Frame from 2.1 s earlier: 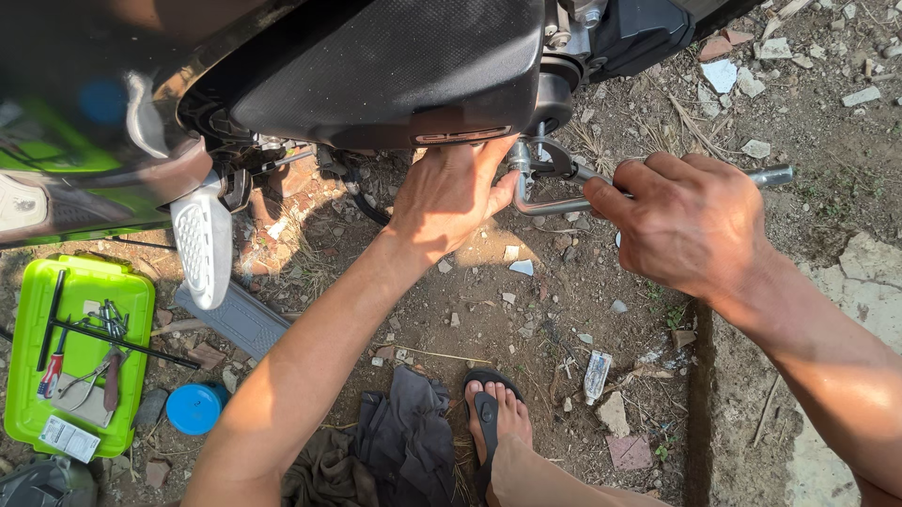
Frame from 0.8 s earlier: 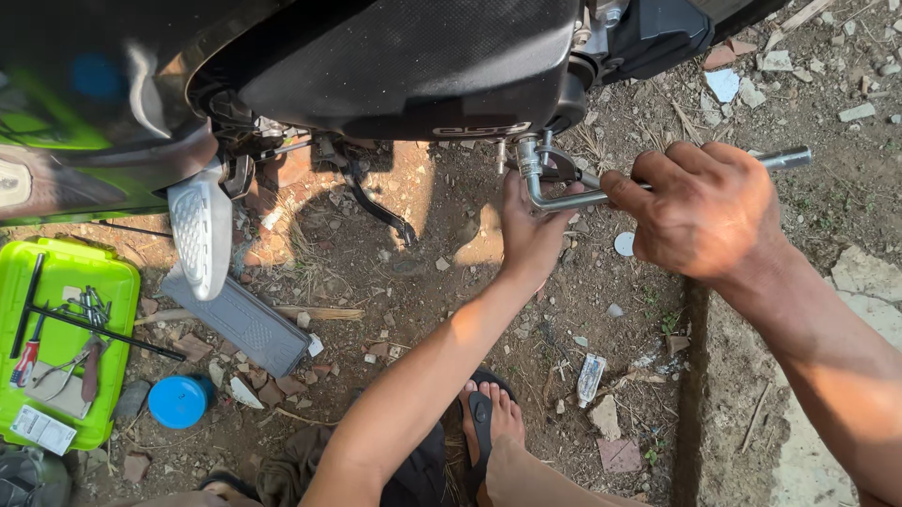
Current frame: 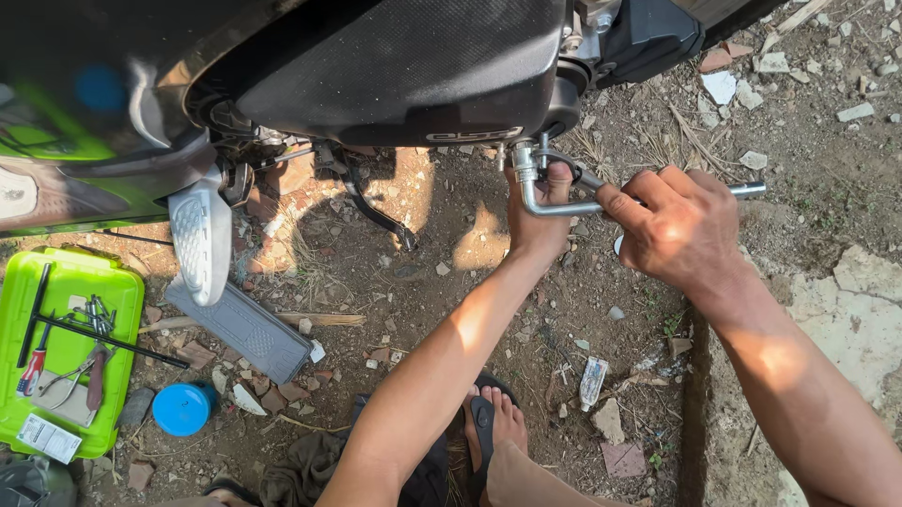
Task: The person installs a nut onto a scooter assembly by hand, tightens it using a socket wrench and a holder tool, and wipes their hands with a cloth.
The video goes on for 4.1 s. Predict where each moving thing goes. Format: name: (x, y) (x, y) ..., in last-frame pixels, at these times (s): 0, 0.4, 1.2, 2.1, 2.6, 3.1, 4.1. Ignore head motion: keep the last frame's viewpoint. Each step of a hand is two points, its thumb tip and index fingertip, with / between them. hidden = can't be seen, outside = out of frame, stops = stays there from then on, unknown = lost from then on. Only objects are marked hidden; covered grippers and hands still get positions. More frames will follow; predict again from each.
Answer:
chrome L-shaped socket wrench: (615, 204) (590, 210) (605, 222) (603, 131) (613, 122) (627, 116) (598, 205)
dark Y-shaped holder tool: (584, 176) (586, 174) (583, 173) (552, 159) (550, 157) (559, 151) (600, 177)
left hand: (560, 160)/(540, 162) (565, 161)/(544, 166) (560, 154)/(554, 165) (544, 154)/(541, 168) (513, 150)/(491, 148) (510, 150)/(460, 126) (585, 154)/(555, 147)
right hand: (634, 197)/(599, 193) (596, 210)/(585, 199) (615, 224)/(590, 198) (554, 137)/(593, 133) (547, 136)/(581, 103) (552, 138)/(584, 111) (602, 192)/(625, 193)

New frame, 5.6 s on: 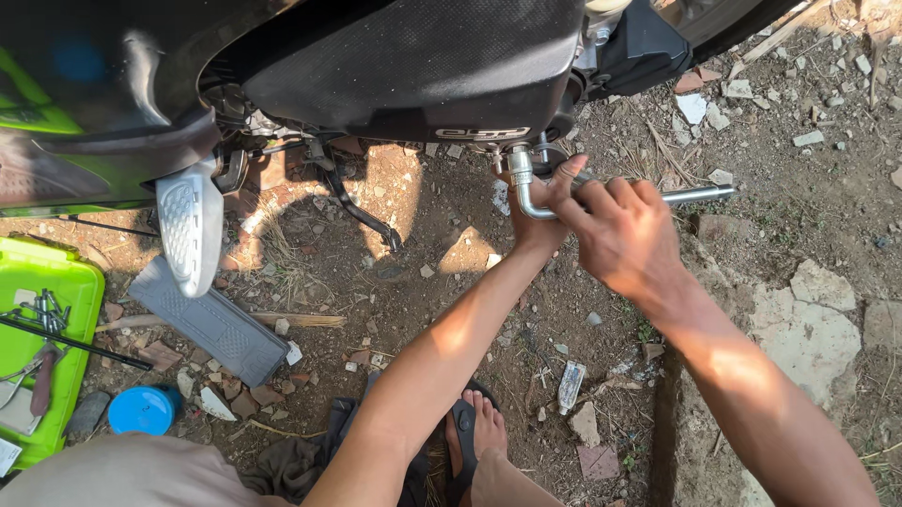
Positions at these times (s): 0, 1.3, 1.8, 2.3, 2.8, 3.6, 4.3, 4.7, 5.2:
chrome L-shaped socket wrench: (606, 206) (596, 225) (614, 202) (555, 215) (609, 217) (608, 206) (605, 211) (613, 190) (626, 167)
dark Y-shaped holder tool: (578, 175) (586, 184) (571, 172) (582, 179) (582, 177) (583, 178) (588, 176) (582, 117) (582, 117)
left hand: (584, 163)/(552, 162) (510, 183)/(584, 163) (548, 191)/(561, 169) (504, 167)/(579, 172) (572, 170)/(558, 165) (503, 175)/(565, 167) (515, 192)/(512, 184) (534, 151)/(551, 156) (537, 134)/(554, 149)
right hand: (589, 211)/(562, 191) (515, 197)/(538, 205) (526, 192)/(543, 210) (508, 187)/(527, 212) (517, 191)/(544, 213) (515, 184)/(545, 203) (518, 185)/(549, 205) (622, 159)/(625, 151) (698, 171)/(713, 146)

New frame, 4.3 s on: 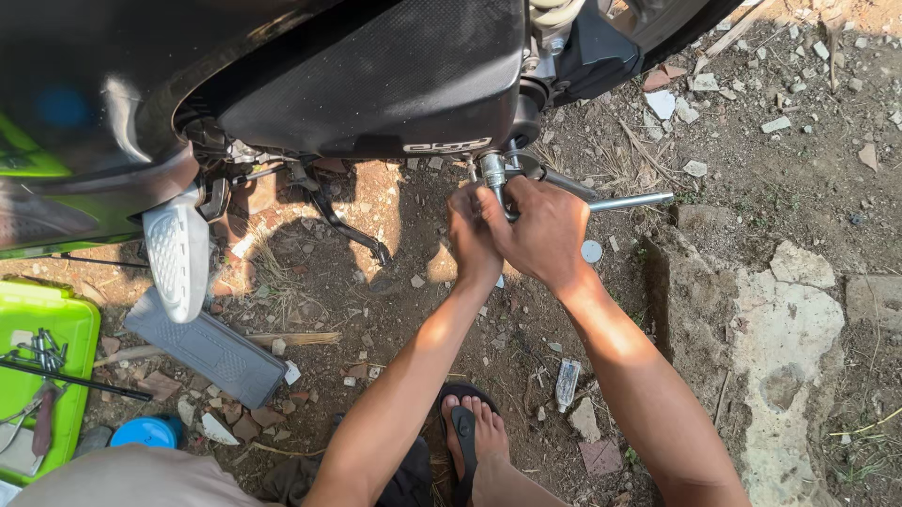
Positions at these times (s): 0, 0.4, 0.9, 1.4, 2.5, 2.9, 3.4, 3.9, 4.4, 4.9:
chrome L-shaped socket wrench: (564, 210) (570, 190) (583, 168) (540, 189) (558, 123) (553, 128) (552, 110) (556, 114) (531, 118) (547, 112)
dark Y-shaped holder tool: (555, 179) (530, 73) stops
left hand: (486, 200)/(484, 193) (495, 160)/(512, 164) (498, 144)/(516, 156) (468, 168)/(480, 184) (449, 66)/(468, 78) (452, 74)/(465, 95) (459, 60)/(444, 87) (466, 52)/(452, 80) (443, 132)/(425, 97) (490, 39)/(399, 82)
right hand: (481, 193)/(513, 209) (569, 160)/(572, 153) (644, 165)/(658, 141) (572, 188)/(584, 181) (576, 141)/(576, 142) (564, 146)/(603, 143) (564, 126)/(590, 116) (558, 128)/(574, 118) (563, 124)/(583, 116) (566, 119)/(577, 104)

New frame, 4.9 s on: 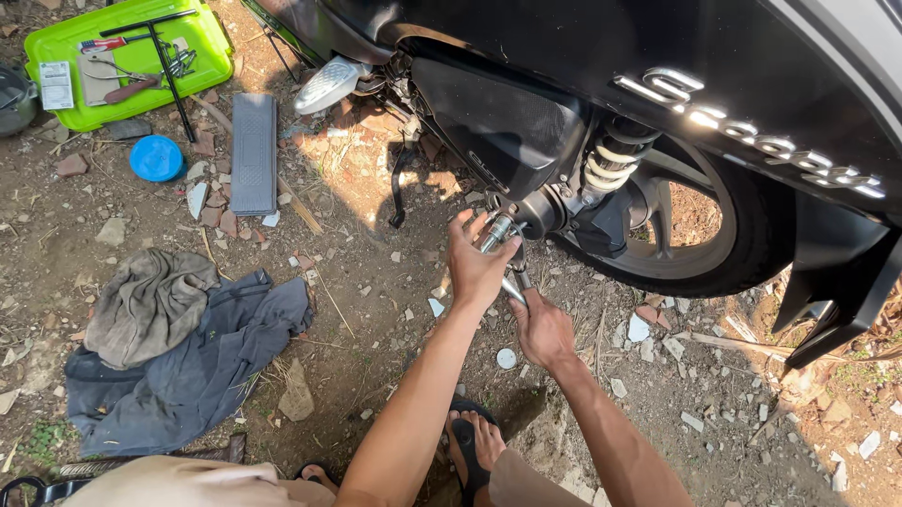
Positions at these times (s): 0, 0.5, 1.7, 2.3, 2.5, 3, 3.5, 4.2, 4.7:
chrome L-shaped socket wrench: (509, 287) (517, 283) (509, 289) (518, 278) (513, 274) (515, 270) (504, 269) (528, 268) (515, 284)
left hand: (517, 238)/(473, 210) (517, 234)/(471, 215) (516, 235)/(495, 222) (522, 233)/(489, 220) (520, 233)/(491, 222) (521, 233)/(497, 218) (504, 224)/(489, 219) (500, 219)/(509, 240) (492, 225)/(499, 246)
right hand: (513, 301)/(525, 302) (520, 294)/(536, 299) (510, 302)/(530, 309) (514, 290)/(539, 295) (510, 284)/(538, 288) (515, 275)/(540, 290) (504, 272)/(531, 297) (561, 294)/(562, 302) (517, 294)/(535, 299)

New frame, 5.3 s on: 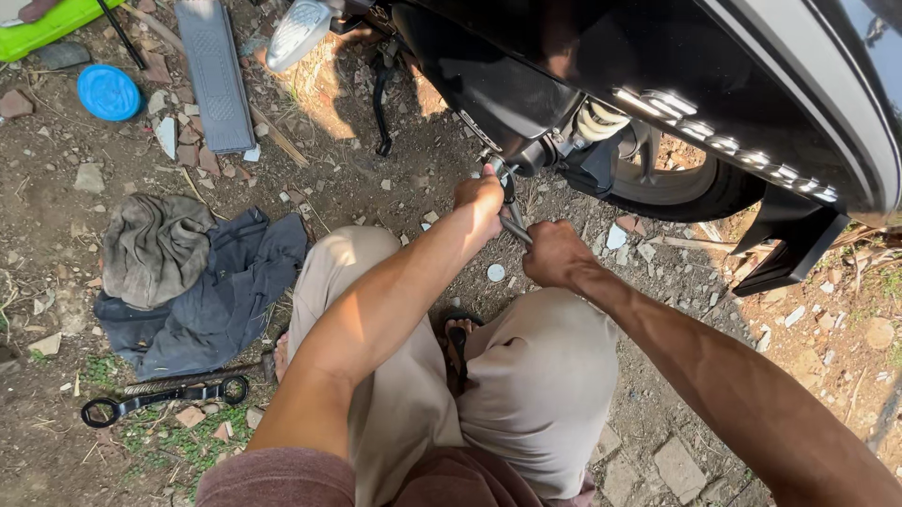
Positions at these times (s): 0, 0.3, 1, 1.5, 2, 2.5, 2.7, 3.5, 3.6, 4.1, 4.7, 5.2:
chrome L-shaped socket wrench: (516, 231) (515, 235) (518, 243) (519, 242) (521, 242) (521, 248) (519, 241) (515, 235) (519, 230) (522, 239) (504, 238) (500, 248)
left hand: (489, 165)/(498, 194) (488, 163)/(497, 191) (492, 175)/(497, 196) (495, 171)/(497, 195) (495, 168)/(502, 190) (495, 174)/(500, 199) (493, 171)/(496, 195) (481, 169)/(477, 184) (508, 176)/(479, 169) (520, 192)/(481, 169) (523, 191)/(483, 164) (514, 192)/(485, 164)
right hand: (538, 261)/(538, 258) (535, 266)/(534, 263) (538, 269)/(535, 268) (538, 265)/(537, 262) (535, 267)/(534, 263) (532, 266)/(536, 265) (531, 262)/(534, 262) (536, 264)/(538, 259) (538, 258)/(537, 254) (536, 260)/(536, 251) (546, 250)/(529, 242) (510, 274)/(509, 269)

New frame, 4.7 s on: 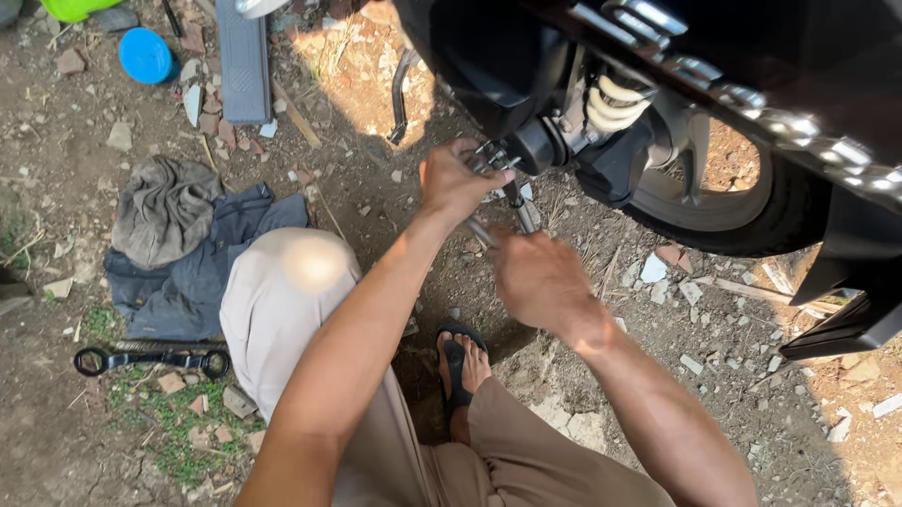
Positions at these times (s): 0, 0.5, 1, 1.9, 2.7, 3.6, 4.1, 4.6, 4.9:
chrome L-shaped socket wrench: (482, 232) (491, 251) (479, 242) (470, 237) (485, 250) (501, 264) (496, 274) (514, 282) (515, 265)
left hand: (512, 180)/(475, 148) (505, 182)/(479, 150) (487, 189)/(489, 154) (511, 196)/(482, 152) (505, 173)/(478, 144) (507, 176)/(477, 144) (508, 183)/(483, 153) stops
right hand: (524, 249)/(509, 239) (499, 283)/(500, 278) (488, 259)/(491, 247) (480, 231)/(465, 243) (475, 245)/(478, 231) (502, 226)/(495, 231) (506, 216)/(490, 232) (507, 222)/(512, 228) (493, 224)/(501, 227)

